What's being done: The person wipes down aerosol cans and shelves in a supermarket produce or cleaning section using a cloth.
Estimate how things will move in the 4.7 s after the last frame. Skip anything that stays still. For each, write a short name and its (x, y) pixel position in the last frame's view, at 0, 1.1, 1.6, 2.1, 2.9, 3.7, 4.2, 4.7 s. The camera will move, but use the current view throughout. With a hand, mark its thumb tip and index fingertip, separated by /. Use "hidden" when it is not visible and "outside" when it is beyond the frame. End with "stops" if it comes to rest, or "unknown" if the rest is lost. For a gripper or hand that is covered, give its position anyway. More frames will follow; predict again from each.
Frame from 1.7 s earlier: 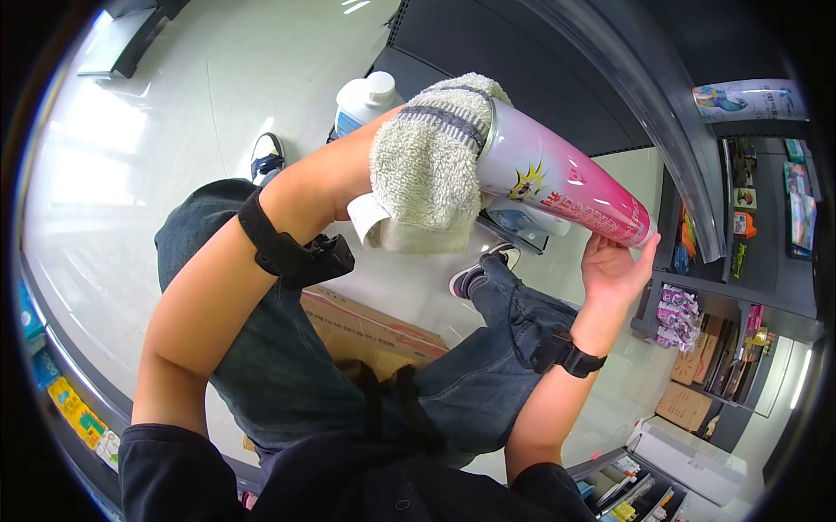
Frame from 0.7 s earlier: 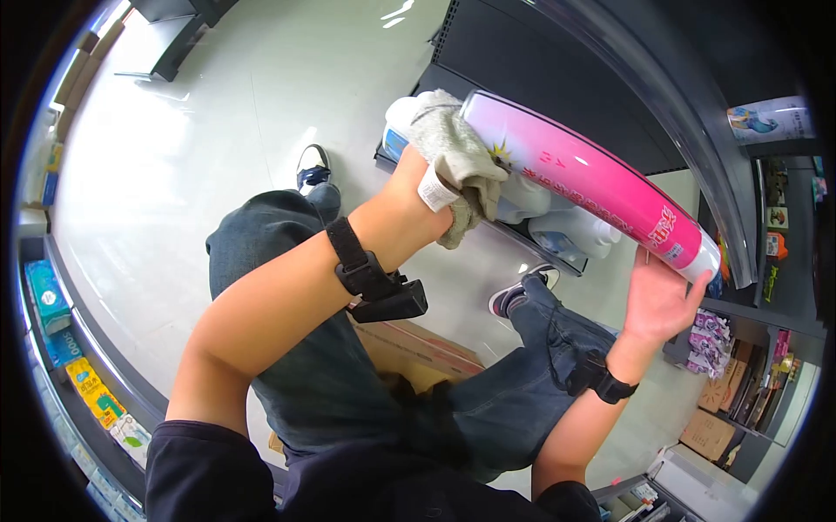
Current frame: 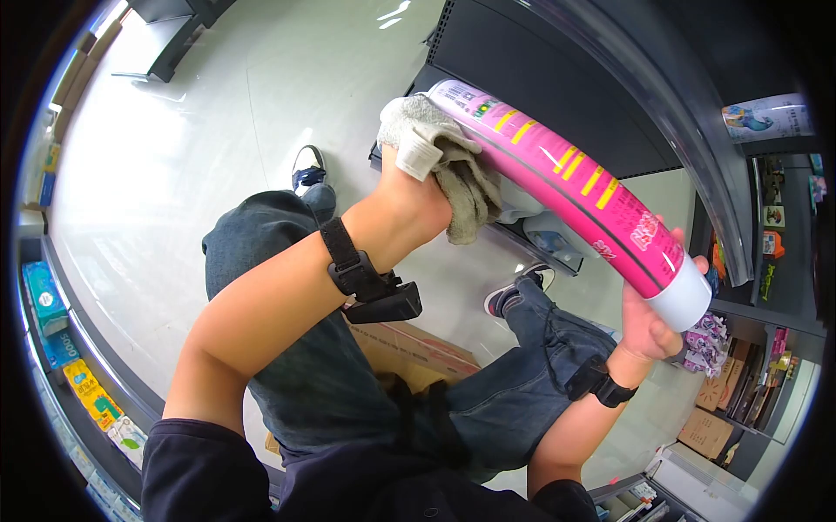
grey striped cloth: (444, 163) (519, 218) (486, 178) (450, 146) (470, 170) (462, 160) (465, 165) (480, 152)
pink aerosol can: (575, 193) (541, 208) (564, 223) (591, 191) (610, 231) (721, 326) (723, 309) (669, 329)
left hand: (444, 115)/(466, 116) (548, 185)/(563, 204) (511, 136)/(522, 168) (441, 99)/(466, 113) (487, 149)/(493, 125) (457, 132)/(462, 106) (469, 135)/(465, 112) (481, 126)/(479, 111)
right hand: (668, 329)/(706, 254) (546, 291)/(555, 252) (576, 331)/(640, 279) (717, 307)/(699, 251) (722, 301)/(705, 275) (751, 357)/(740, 356) (759, 336)/(747, 339) (704, 343)/(700, 347)

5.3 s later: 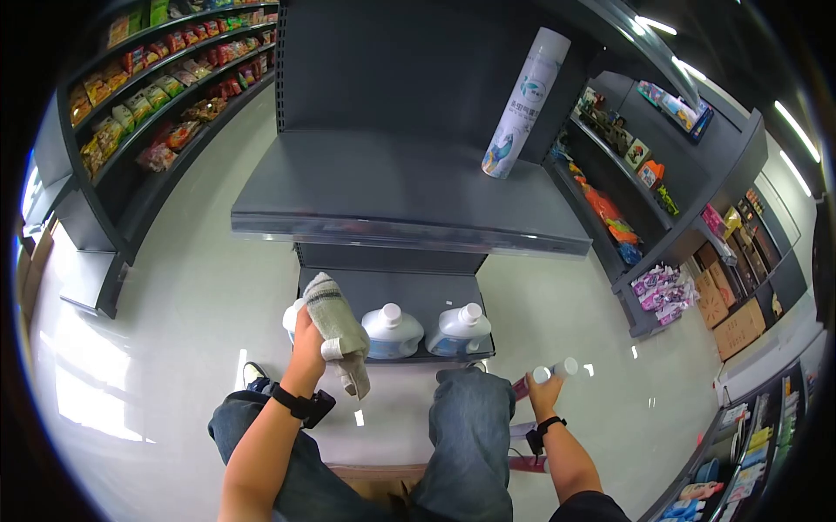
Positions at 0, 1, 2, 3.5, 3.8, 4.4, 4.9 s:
grey striped cloth: (338, 331) (335, 322) (333, 318) (392, 350) (391, 343) (382, 346) (393, 353)
pink aerosol can: (528, 382) hidden (481, 398) hidden hidden hidden hidden
white aerosol can with teal label: (525, 103) (525, 103) (534, 104) (507, 296) (504, 297) (499, 307) (455, 286)
left hand: (325, 311)/(331, 300) (327, 300)/(332, 292) (316, 295)/(339, 285) (396, 355)/(396, 341) (405, 352)/(400, 322) (386, 339)/(395, 320) (408, 375)/(412, 337)
right hand: (527, 374)/(547, 373) (536, 380)/(546, 372) (505, 97)/(530, 92) (503, 296)/(486, 265) (509, 298)/(492, 269) (470, 332)/(460, 284) (399, 342)/(400, 307)

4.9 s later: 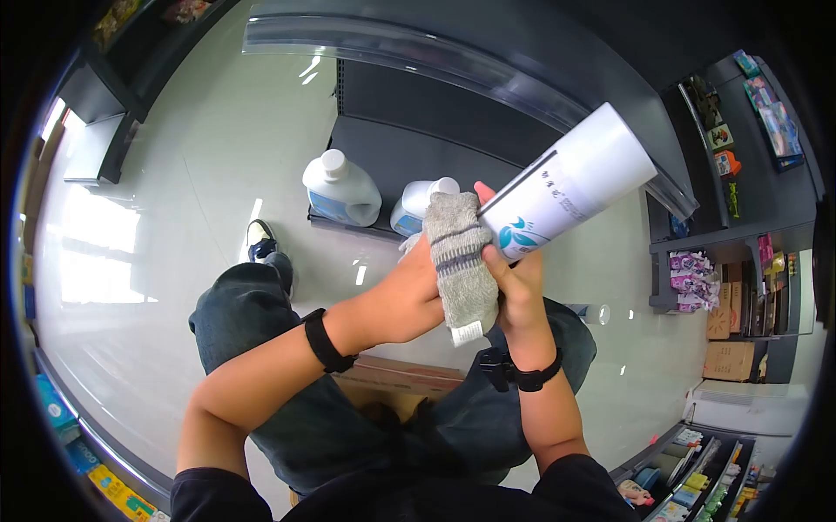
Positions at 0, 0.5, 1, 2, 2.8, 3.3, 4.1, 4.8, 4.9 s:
grey striped cloth: (460, 261) (439, 242) (410, 225) (297, 173) (307, 161) (328, 151) (329, 166) (348, 165) (331, 179)
white aerosol can with teal label: (555, 189) (513, 179) (443, 158) (377, 191) (377, 221) (396, 245) (392, 242) (398, 236) (395, 235)
left hand: (473, 299)/(493, 245) (470, 266)/(468, 200) (446, 229)/(425, 166) (331, 184)/(322, 144) (281, 131)/(322, 113) (336, 147)/(317, 112) (341, 166)/(365, 121) (375, 172)/(388, 155) (368, 152)/(403, 147)
right hand: (481, 251)/(485, 194) (501, 247)/(447, 225) (425, 292)/(438, 217) (431, 289)/(440, 228) (434, 296)/(441, 238) (420, 313)/(431, 257) (406, 360)/(387, 286) (398, 354)/(392, 286) (398, 361)/(386, 289)

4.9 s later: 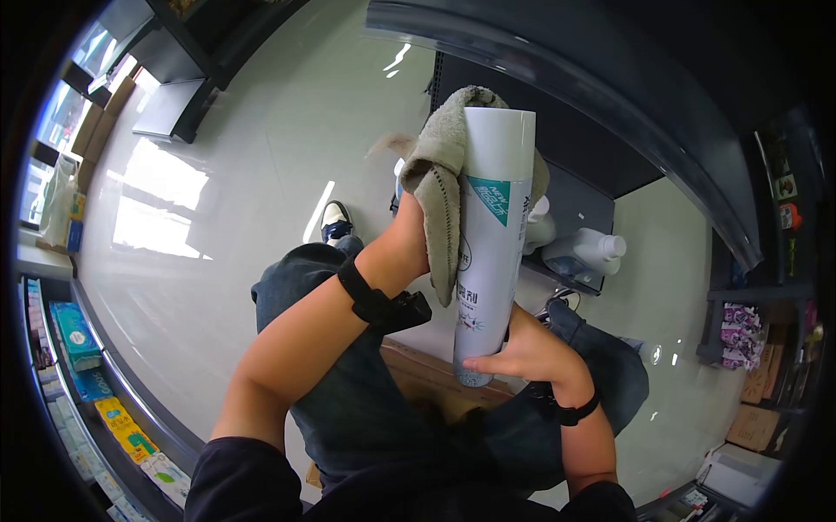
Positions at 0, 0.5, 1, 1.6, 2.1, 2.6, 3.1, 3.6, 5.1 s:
grey striped cloth: (441, 176) (427, 181) (446, 149) (451, 153) (470, 153) (431, 158) (483, 225) (518, 233) (511, 243)
white aerosol can with teal label: (494, 241) (495, 208) (486, 223) (491, 227) (499, 235) (487, 224) (547, 190) (558, 174) (639, 262)
left hand: (484, 157)/(513, 158) (480, 224)/(472, 156) (450, 149)/(466, 123) (441, 131)/(456, 111) (458, 154)/(471, 131) (422, 131)/(433, 123) (501, 240)/(509, 217) (549, 277)/(552, 211) (525, 269)/(519, 226)
right hand: (470, 365)/(472, 292) (480, 296)/(503, 245) (500, 292)/(518, 247) (495, 298)/(514, 254) (515, 291)/(534, 256) (525, 291)/(542, 252) (484, 312)/(491, 264) (498, 298)/(513, 254) (709, 294)/(694, 246)

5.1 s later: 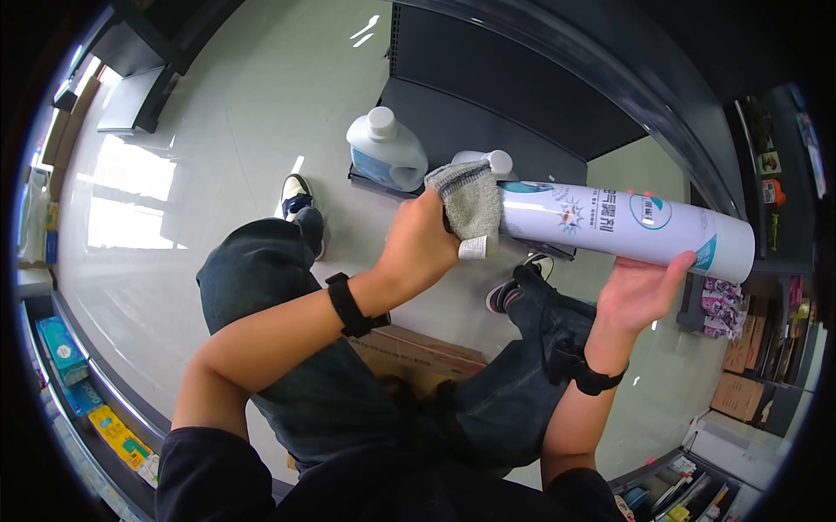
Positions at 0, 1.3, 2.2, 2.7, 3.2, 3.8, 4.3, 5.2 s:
grey striped cloth: (466, 204) (454, 173) (492, 222) (517, 234) (514, 206) (434, 191) (451, 171) (698, 288)
white aerosol can with teal label: (614, 223) (763, 305) (620, 359) (570, 360) stops
left hand: (482, 231)/(475, 184) (484, 206)/(472, 158) (506, 206)/(487, 175) (521, 217)/(512, 184) (525, 219)/(528, 180) (402, 144)/(452, 124) (432, 193)/(417, 103) (454, 259)/(499, 231)
right hand: (696, 262)/(677, 209) (790, 300)/(785, 322) (602, 346)/(615, 354) (546, 340)/(559, 343) (544, 355)/(542, 350) (507, 334)/(532, 272) (576, 199)/(590, 201) unknown

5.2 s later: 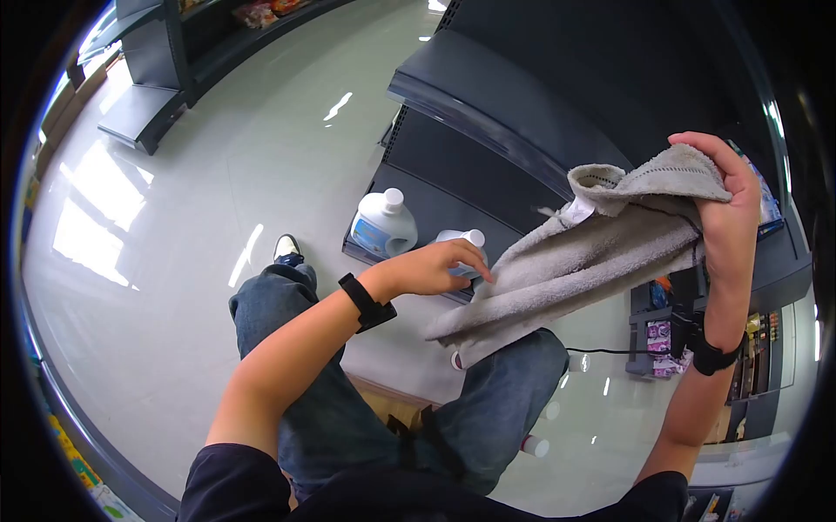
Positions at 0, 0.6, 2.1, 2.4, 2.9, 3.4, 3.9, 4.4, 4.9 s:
grey striped cloth: (594, 251) (592, 226) (548, 178) (584, 206) (584, 208) (546, 179) (542, 156) (584, 194) (565, 169)
left hand: (468, 288)/(495, 270) (464, 234)/(448, 191) (509, 135)/(511, 99) (562, 180)/(575, 149) (610, 231)/(631, 207) (510, 138)/(524, 108) (540, 130)/(538, 111) (632, 207)/(623, 194) (545, 132)/(530, 104)
right hand: (687, 181)/(674, 143) (725, 189)/(714, 161) (584, 208)/(617, 184) (611, 231)/(647, 214) (636, 265)/(665, 259) (596, 221)/(628, 203) (599, 174)/(609, 167) (659, 235)/(662, 234) (653, 216)/(652, 213)

